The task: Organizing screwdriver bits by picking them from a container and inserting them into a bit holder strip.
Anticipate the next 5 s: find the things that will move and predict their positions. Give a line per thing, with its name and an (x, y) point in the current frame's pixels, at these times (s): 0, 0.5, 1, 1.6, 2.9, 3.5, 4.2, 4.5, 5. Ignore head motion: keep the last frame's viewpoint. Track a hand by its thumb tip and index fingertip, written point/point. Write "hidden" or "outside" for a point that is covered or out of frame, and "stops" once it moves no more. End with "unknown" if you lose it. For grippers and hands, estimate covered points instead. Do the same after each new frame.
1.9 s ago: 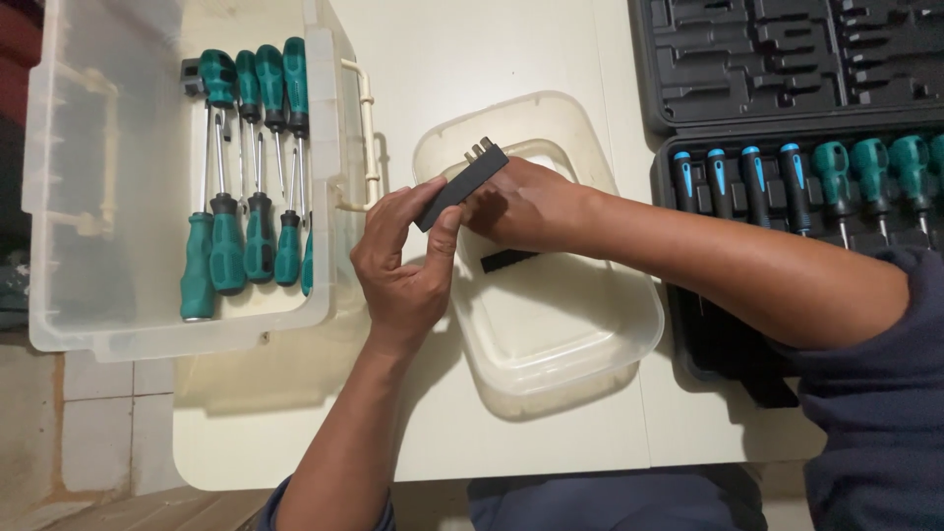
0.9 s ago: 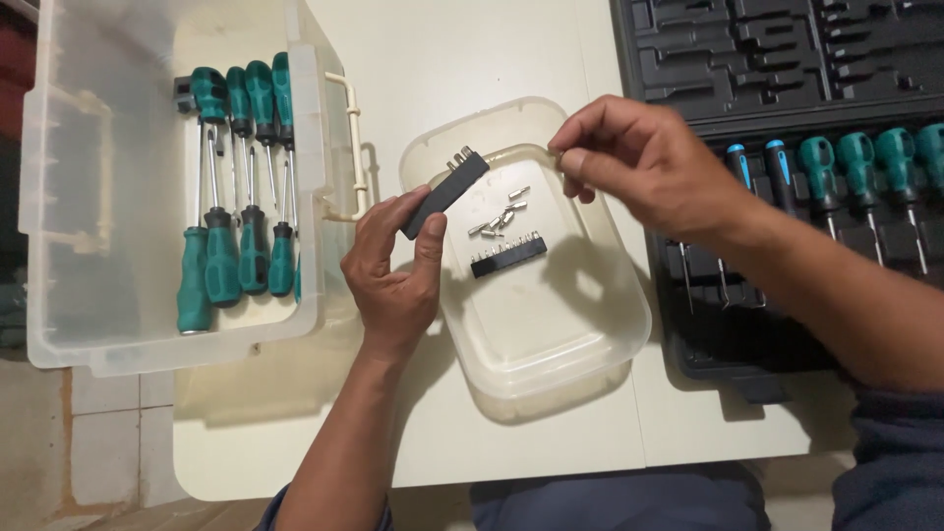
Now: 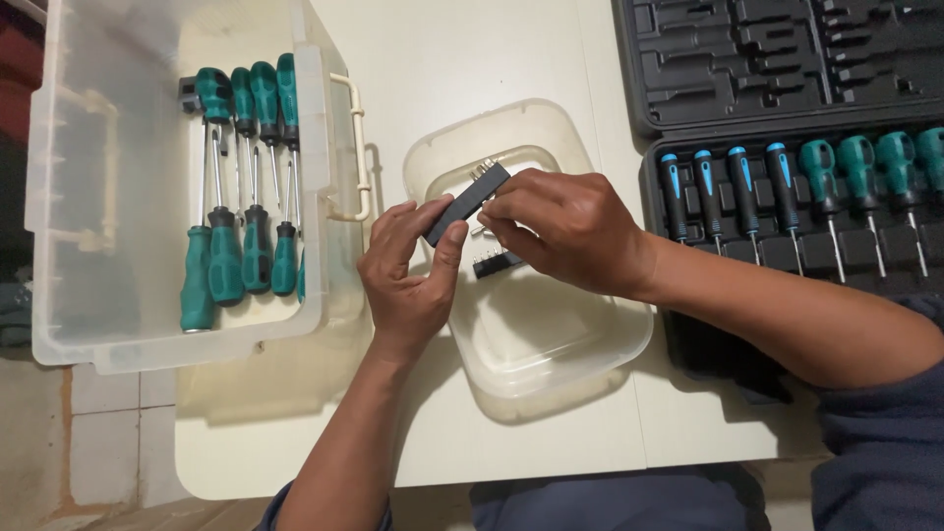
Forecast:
black bit holder strip: (468, 204) (471, 214) (477, 218) (476, 217) (475, 197) (479, 195) (478, 193) (478, 209) (482, 221)
silver screwdriver bit: (485, 205) (490, 181) (494, 184) (491, 185) (471, 181) (473, 179) (472, 179) hidden hidden
silver screwdriver bit: hidden hidden hidden hidden hidden (495, 218) (485, 208) (481, 188) (477, 195)
left hand: (465, 227)/(447, 202) (471, 230)/(460, 202) (477, 236)/(466, 209) (473, 237)/(462, 209) (450, 221)/(449, 194) (451, 220)/(451, 194) (452, 221)/(454, 195) (459, 223)/(464, 198) (465, 231)/(470, 209)
right hand: (488, 211)/(489, 215) (501, 214)/(489, 194) (502, 210)/(480, 199) (497, 209)/(481, 200) (536, 203)/(538, 209) (503, 230)/(516, 233) (489, 220)/(492, 220) (486, 214)/(484, 196) (494, 227)/(482, 207)

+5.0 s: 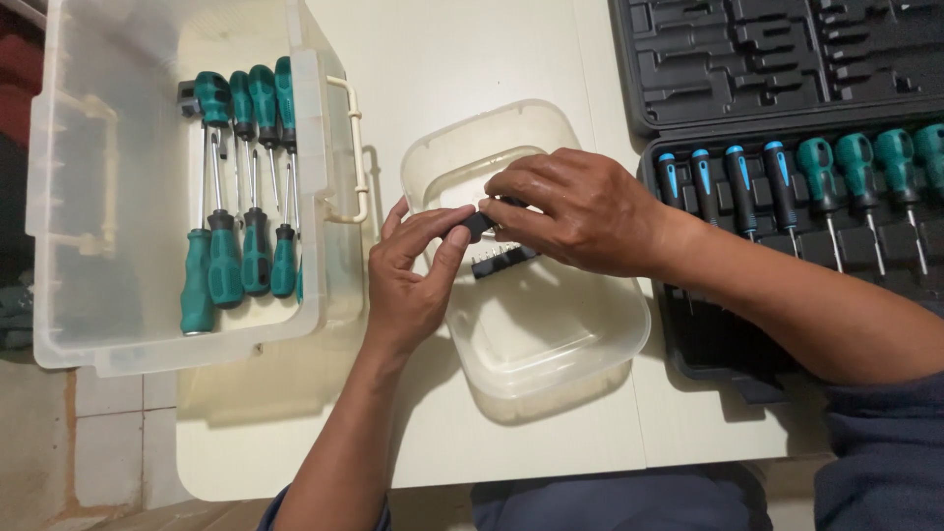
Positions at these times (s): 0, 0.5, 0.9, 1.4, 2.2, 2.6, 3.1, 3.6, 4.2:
black bit holder strip: (482, 221) (471, 220) (468, 218) (469, 218) (471, 191) stops
silver screwdriver bit: (476, 195) (473, 202) hidden hidden (462, 180) stops
left hand: (465, 232)/(470, 210) (457, 225)/(464, 200) (460, 227)/(464, 197) (459, 226)/(463, 197) (447, 219)/(446, 190) stops
right hand: (494, 227)/(481, 207) (481, 214)/(490, 205) (477, 212)/(495, 203) (481, 211)/(486, 201) (538, 210)/(552, 207) (545, 212)/(546, 216) (512, 229)/(520, 234) (520, 223)/(507, 223) (517, 234)/(504, 225)

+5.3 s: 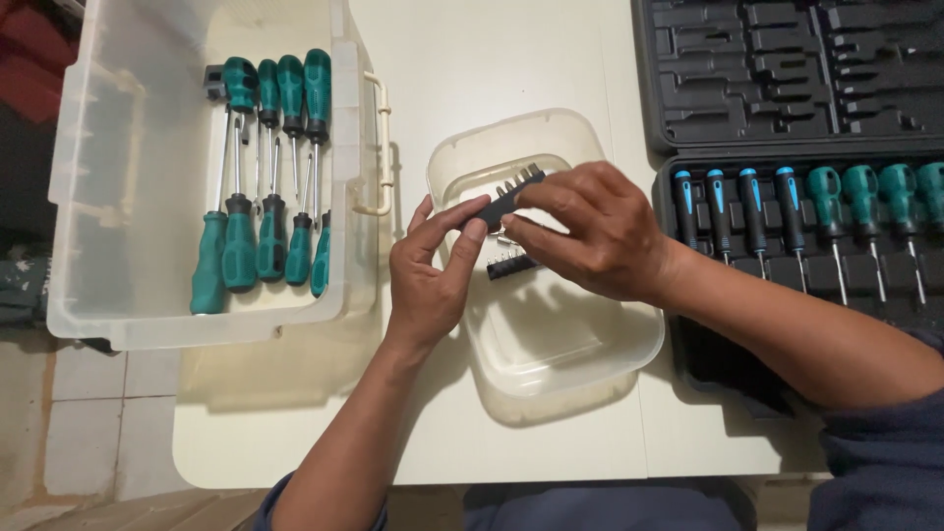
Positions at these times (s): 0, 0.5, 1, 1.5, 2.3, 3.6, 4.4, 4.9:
black bit holder strip: (504, 204) (511, 224) (510, 225) (511, 223) (500, 200) (497, 194) (507, 199) (518, 231)
silver screwdriver bit: (501, 226) (504, 208) (505, 209) (511, 205) (479, 194) (478, 189) hidden hidden
left hand: (482, 223)/(488, 197) (497, 231)/(503, 206) (496, 233)/(499, 206) (448, 217)/(496, 201) (462, 218)/(473, 197) (462, 216)/(471, 193) (478, 222)/(474, 187) (506, 242)/(494, 190)
right hand: (511, 223)/(511, 221) (516, 226)/(508, 203) (518, 228)/(505, 203) (529, 222)/(515, 198) (522, 197)/(494, 160) (542, 219)/(549, 228) (547, 255)/(553, 259) (536, 197)/(525, 198)

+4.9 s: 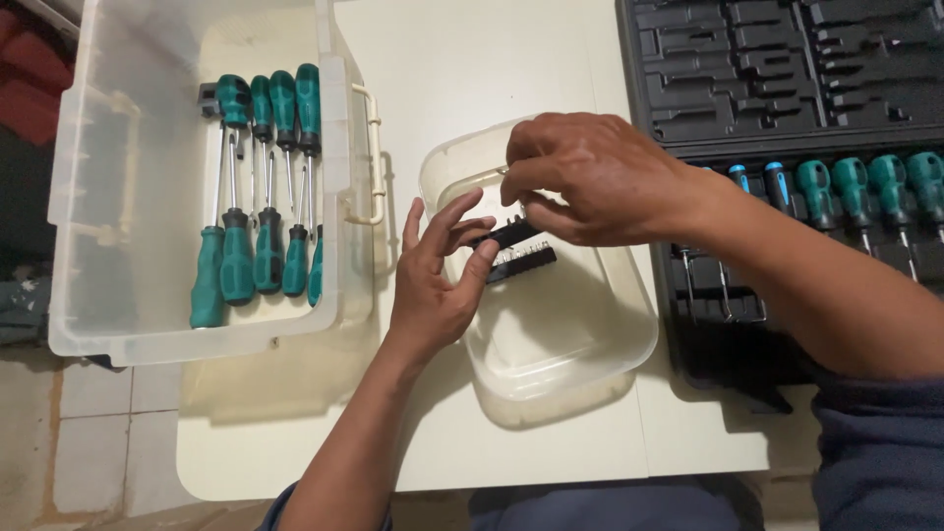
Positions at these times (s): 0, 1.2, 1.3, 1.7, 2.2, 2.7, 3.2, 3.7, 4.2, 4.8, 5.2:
black bit holder strip: (507, 236) (513, 247) (515, 250) (516, 253) (524, 254) (498, 222) (492, 210) (488, 202) (497, 208) (482, 222) (483, 223)
silver screwdriver bit: (521, 208) hidden hidden hidden (517, 213) (509, 217) (502, 221) (495, 225) (491, 215) (487, 202) (481, 207)
left hand: (496, 247)/(482, 196) (502, 250)/(490, 194) (501, 252)/(492, 196) (502, 253)/(493, 196) (502, 257)/(498, 204) (463, 236)/(475, 224) (451, 223)/(466, 207) (451, 220)/(464, 197) (462, 225)/(472, 203) stops
right hand: (525, 201)/(514, 203) (522, 227)/(524, 233) (525, 228)/(521, 234) (524, 227)/(523, 237) (528, 190)/(525, 206) (533, 176)/(540, 184) (520, 204)/(534, 214) (516, 246)/(489, 247) (503, 243)/(478, 239) (492, 230)/(482, 199) (487, 218)/(486, 206)

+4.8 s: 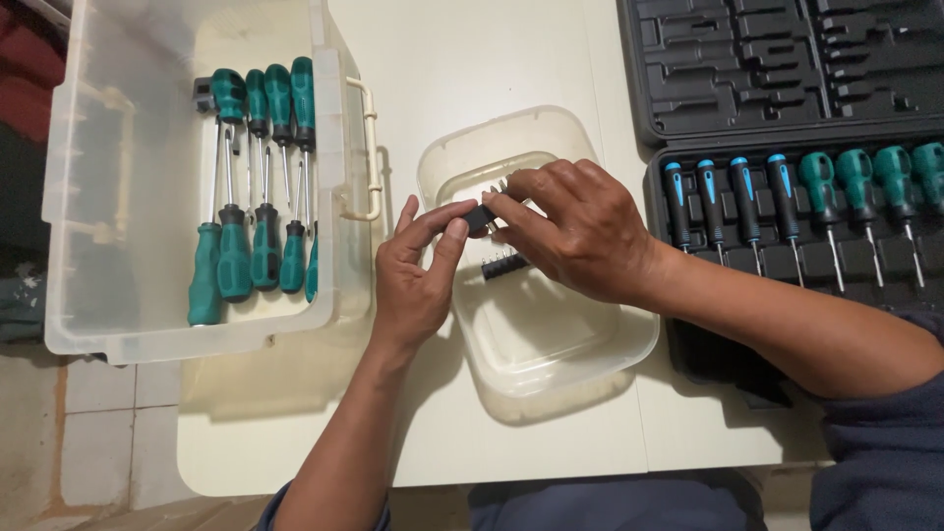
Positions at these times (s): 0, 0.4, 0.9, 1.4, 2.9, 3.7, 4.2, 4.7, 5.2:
black bit holder strip: (481, 217) (481, 218) (483, 204) (477, 188) (470, 184) (473, 183) (484, 211) (480, 228) (499, 232)
silver screwdriver bit: (485, 196) (480, 202) (467, 195) (455, 188) hidden hidden hidden hidden hidden
left hand: (462, 222)/(477, 201) (466, 223)/(477, 202) (454, 221)/(463, 200) (440, 214)/(448, 195) (435, 212)/(446, 186) (441, 216)/(441, 182) (465, 228)/(456, 185) (470, 234)/(461, 187) (485, 241)/(479, 191)
right hand: (491, 224)/(481, 193) (485, 213)/(484, 200) (498, 200)/(500, 182) (543, 176)/(545, 186) (502, 227)/(496, 234) (482, 221)/(475, 223) (485, 212)/(468, 195) (487, 227)/(465, 215) (505, 226)/(480, 228)

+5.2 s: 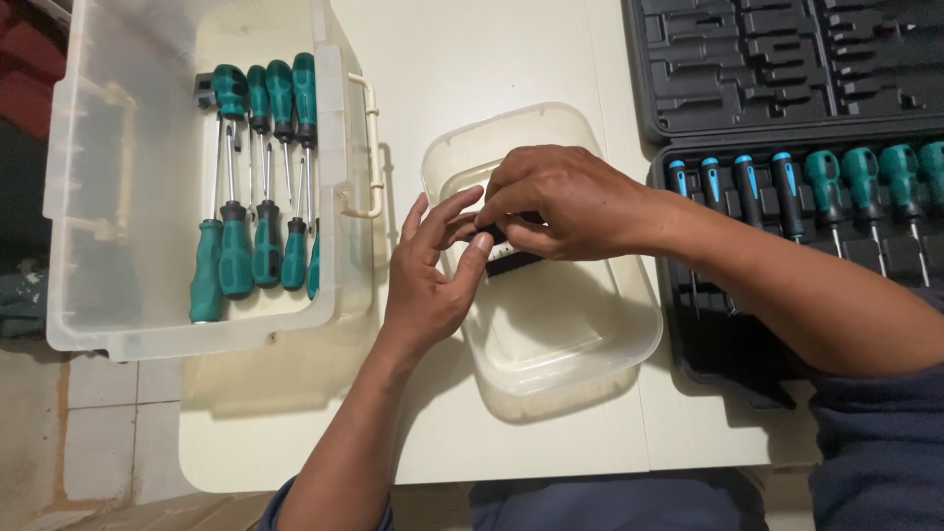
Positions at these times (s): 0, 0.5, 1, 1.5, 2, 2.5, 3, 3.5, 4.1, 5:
black bit holder strip: (501, 230) (500, 232) (486, 205) (475, 181) (475, 182) (473, 182) (474, 182) (474, 182) (484, 184) (488, 186)
left hand: (488, 239)/(481, 189) (490, 238)/(484, 191) (467, 227)/(470, 203) (442, 211)/(449, 186) (443, 212)/(448, 188) (438, 210)/(446, 186) (433, 209)/(441, 180) (435, 209)/(444, 181) (453, 217)/(456, 187) (458, 220)/(461, 190)
right hand: (507, 224)/(482, 226) (507, 207)/(483, 219) (518, 220)/(503, 224) (547, 202)/(539, 206) (511, 219)/(523, 232) (500, 238)/(499, 236) (488, 220)/(489, 225) (484, 222)/(489, 227) stops

